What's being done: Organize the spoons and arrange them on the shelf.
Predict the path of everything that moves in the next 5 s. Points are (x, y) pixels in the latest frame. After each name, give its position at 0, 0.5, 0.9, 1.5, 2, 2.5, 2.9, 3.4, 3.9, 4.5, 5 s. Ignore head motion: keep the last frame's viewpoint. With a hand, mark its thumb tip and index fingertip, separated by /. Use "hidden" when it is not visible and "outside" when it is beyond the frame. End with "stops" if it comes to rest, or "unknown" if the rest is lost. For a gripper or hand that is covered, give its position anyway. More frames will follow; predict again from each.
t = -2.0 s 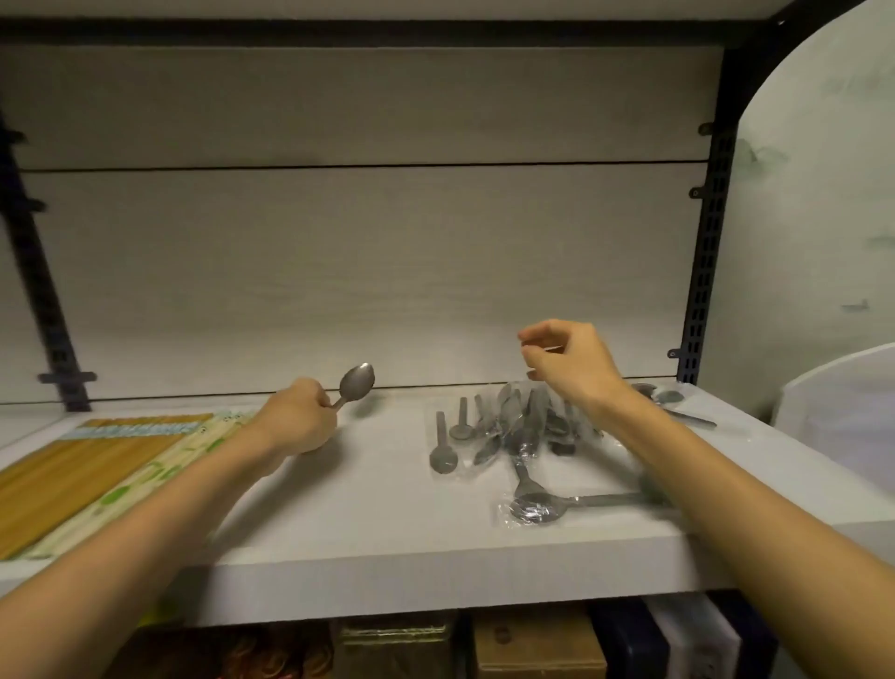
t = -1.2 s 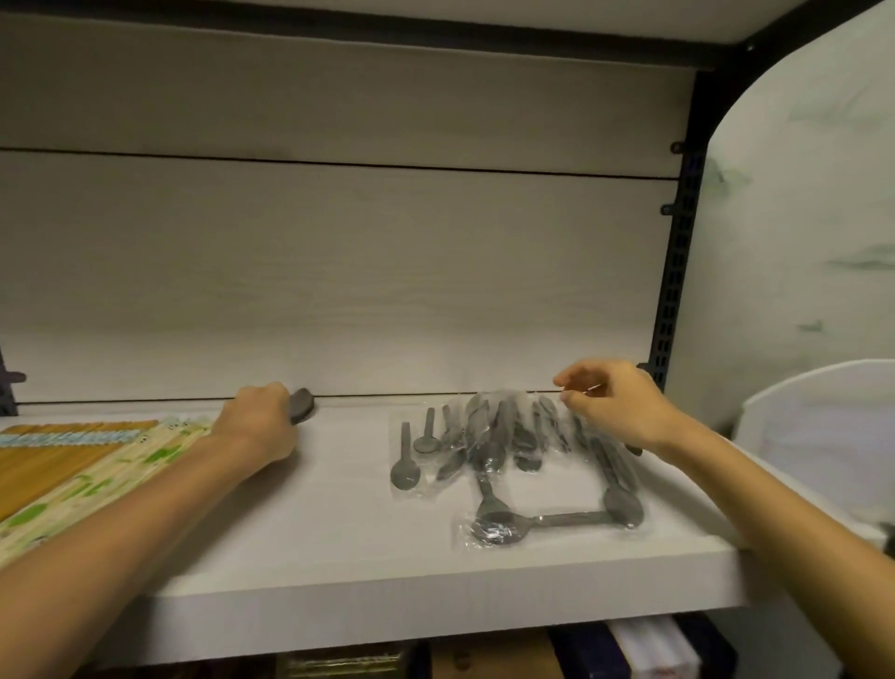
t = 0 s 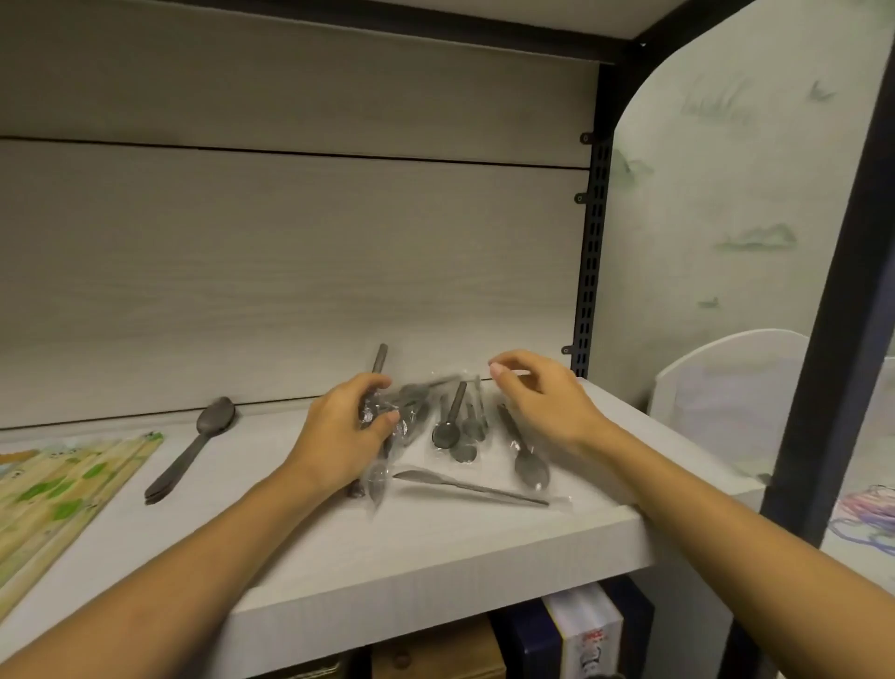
unwrapped metal spoon: (532, 405) (532, 405) (506, 397) (522, 405) (531, 397) (544, 372) (500, 367) (217, 410) (152, 437) (149, 443) (163, 439)
small plastic-wrapped spoon: (375, 378) hidden hidden hidden hidden hidden (379, 427) stops
left hand: (395, 408)/(390, 376) (435, 423)/(418, 408) (429, 447)/(414, 424) (428, 448)/(415, 429) (403, 429)/(427, 383) (426, 420)/(433, 418) (334, 436)/(342, 434) (157, 458)/(167, 441) (162, 493)/(183, 439) (157, 492)/(184, 445) (158, 496)/(178, 461)
right hand: (491, 368)/(486, 366) (509, 418)/(516, 405) (515, 427)/(510, 397) (534, 424)/(540, 423) (546, 406)/(540, 385) (545, 370)/(536, 386) (481, 387)/(480, 369) (253, 418)/(253, 414) (191, 438)/(208, 422) (196, 451)/(189, 446) (198, 442)/(186, 437)

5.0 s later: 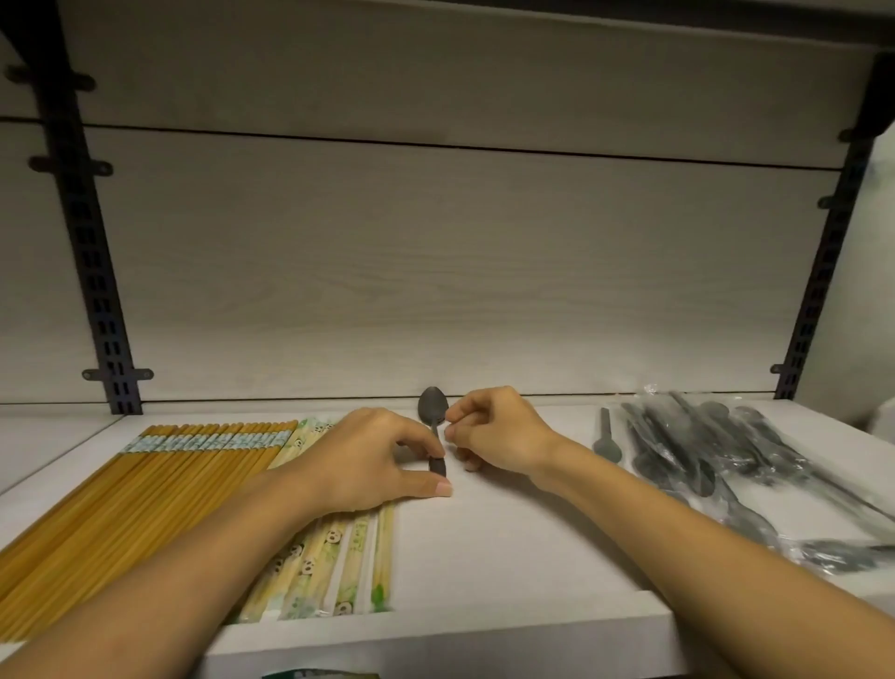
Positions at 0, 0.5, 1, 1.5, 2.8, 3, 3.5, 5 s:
unwrapped metal spoon: (435, 427) (451, 413) stops
small plastic-wrapped spoon: (606, 437) (606, 437) (626, 430) (600, 397) (506, 426) (484, 428) (491, 430) (483, 435)
small plastic-wrapped spoon: hidden hidden (720, 440) (705, 469) (590, 371) (555, 375) (562, 378) (529, 466)
left hand: (456, 483)/(449, 450) (595, 453)/(578, 424) (656, 449)/(636, 445) (604, 427)/(596, 384) (541, 455)/(509, 475) (519, 458)/(513, 465) (504, 459)/(504, 446) (503, 452)/(496, 450)
right hand: (454, 432)/(448, 426) (674, 441)/(666, 430) (742, 458)/(732, 456) (692, 431)/(671, 421) (606, 337)/(608, 339) (583, 353)/(583, 331) (581, 366)/(590, 335) (547, 412)/(543, 403)

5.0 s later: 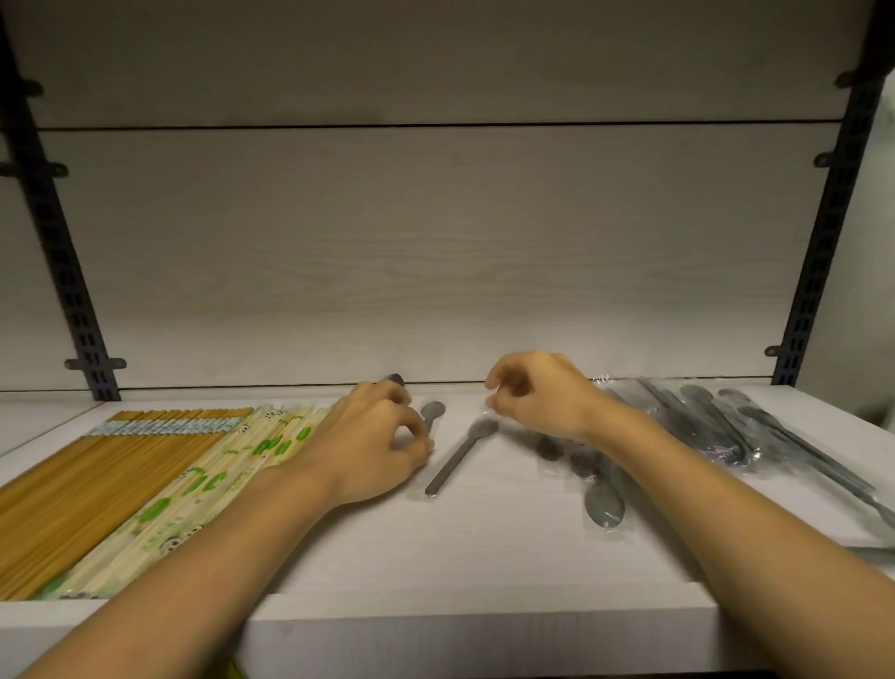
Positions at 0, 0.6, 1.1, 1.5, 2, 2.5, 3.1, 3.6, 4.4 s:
small plastic-wrapped spoon: (461, 454) (453, 432) stops
small plastic-wrapped spoon: (548, 447) (548, 447) (548, 447) (548, 447) (549, 422) (448, 379) (407, 431) (458, 484) (406, 480)
small plastic-wrapped spoon: (603, 496) (603, 496) (603, 496) (603, 496) (640, 476) (574, 398) (563, 413) (530, 492) (478, 494)
left hand: (431, 438)/(431, 437) (450, 447)/(446, 467) (445, 436)/(423, 461) (554, 447)/(547, 434) (531, 450)/(542, 444) (428, 406)/(429, 374) (391, 383)/(382, 351) (439, 435)/(427, 421) (413, 454)/(427, 445)
right hand: (487, 399)/(487, 390) (442, 444)/(443, 436) (463, 395)/(458, 383) (632, 472)/(622, 457) (628, 472)/(620, 480) (597, 376)/(580, 375) (516, 333)/(527, 329) (503, 453)/(526, 451) (458, 457)/(484, 481)

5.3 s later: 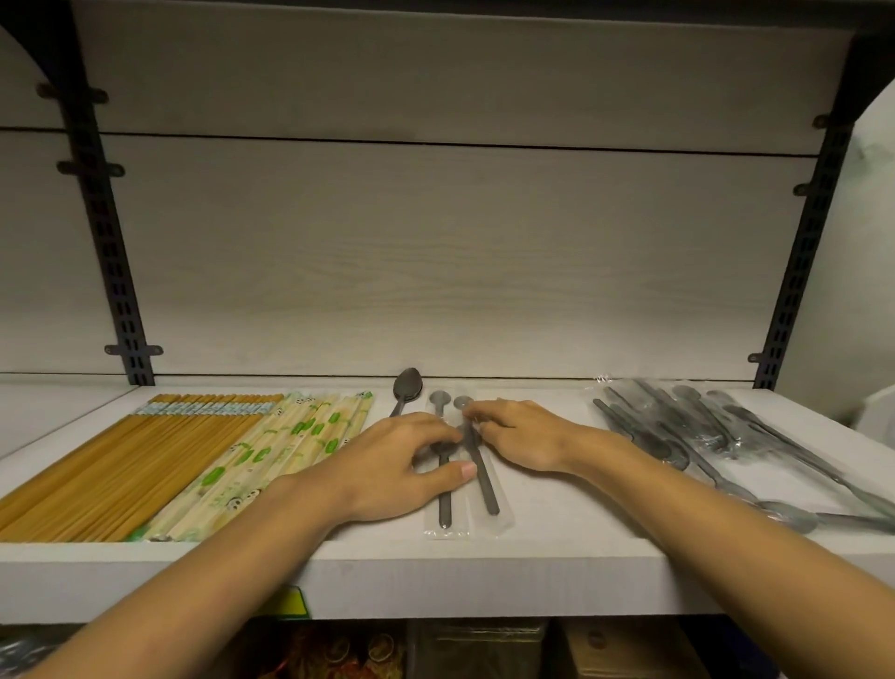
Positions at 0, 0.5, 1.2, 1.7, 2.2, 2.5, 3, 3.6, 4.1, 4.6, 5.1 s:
small plastic-wrapped spoon: (636, 434) (636, 434) (636, 434) (636, 434) (636, 434) (667, 439) (610, 426) (481, 360) (454, 392) (455, 398) (511, 451)
small plastic-wrapped spoon: hidden hidden hidden hidden (654, 439) (666, 438) (641, 383) (565, 339) (510, 403) (502, 424) (500, 414)
left hand: (472, 464)/(470, 432) (484, 472)/(485, 445) (484, 478)/(482, 455) (487, 464)/(476, 447) (591, 441)/(571, 417) (667, 477)/(620, 458) (553, 428)/(556, 433) (431, 358)/(415, 314) (424, 347)/(423, 334) (440, 360)/(427, 346) (503, 400)/(484, 379)
right hand: (478, 422)/(460, 409) (483, 415)/(468, 405) (479, 418)/(463, 407) (506, 411)/(492, 393) (677, 440)/(669, 425) (655, 456)/(643, 428) (665, 376)/(664, 386) (581, 330)/(594, 334) (520, 328)/(520, 339) (498, 430)/(499, 433) (532, 410)/(526, 401)

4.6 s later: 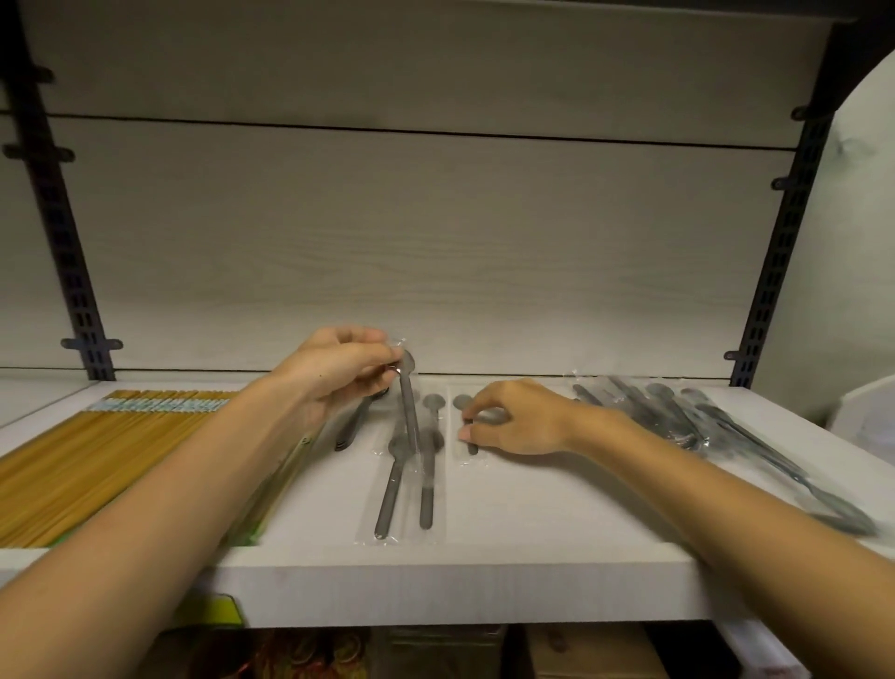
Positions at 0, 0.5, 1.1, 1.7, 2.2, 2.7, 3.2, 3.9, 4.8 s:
small plastic-wrapped spoon: (408, 396) (463, 450) (477, 474) (466, 480) (453, 476) (466, 471) stops
small plastic-wrapped spoon: (613, 435) (613, 435) (613, 435) (613, 435) (613, 435) (602, 420) (608, 397) (688, 331) (533, 345)
small plastic-wrapped spoon: hidden hidden hidden hidden hidden hidden hidden (658, 435) (423, 339)
left hand: (401, 357)/(389, 341) (464, 398)/(447, 376) (445, 418)/(433, 412) (430, 501)/(439, 465) (412, 490)/(430, 458) (518, 452)/(513, 438) (606, 451)/(598, 445) (656, 446)/(654, 442) (411, 341)/(417, 329)
right hand: (460, 429)/(464, 432) (495, 408)/(491, 399) (469, 472)/(463, 461) (454, 482)/(451, 467) (445, 480)/(441, 459) (576, 444)/(582, 428) (652, 402)/(661, 425) (734, 344)/(728, 361) (569, 299)/(555, 314)

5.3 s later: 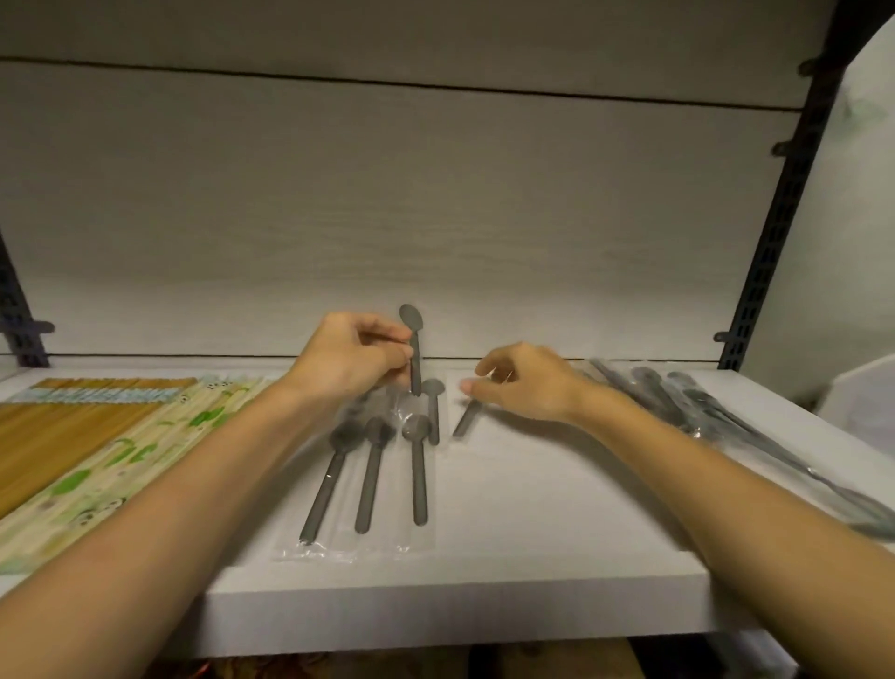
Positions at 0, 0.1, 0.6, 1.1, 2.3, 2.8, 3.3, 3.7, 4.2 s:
small plastic-wrapped spoon: (414, 347) (411, 348) (426, 368) (464, 451) hidden hidden hidden hidden (465, 460)
long plastic-wrapped spoon: hidden hidden hidden hidden (782, 517) (738, 465) (710, 422) (655, 408) (511, 401)
small plastic-wrapped spoon: hidden hidden hidden hidden (580, 405) (580, 405) (572, 409) (496, 343) (420, 371)
left hand: (405, 353)/(409, 342) (402, 356)/(406, 344) (422, 376)/(419, 361) (471, 456)/(466, 437) (619, 468)/(607, 445) (593, 420)/(613, 389) (599, 421)/(586, 413) (528, 365)/(502, 351) (415, 346)/(420, 339)
right hand: (459, 387)/(477, 386) (453, 407)/(473, 399) (456, 388)/(455, 373) (497, 397)/(488, 383) (783, 512)/(750, 486) (772, 483)/(776, 483) (737, 424)/(751, 436) (647, 381)/(661, 357) (503, 367)/(498, 370)

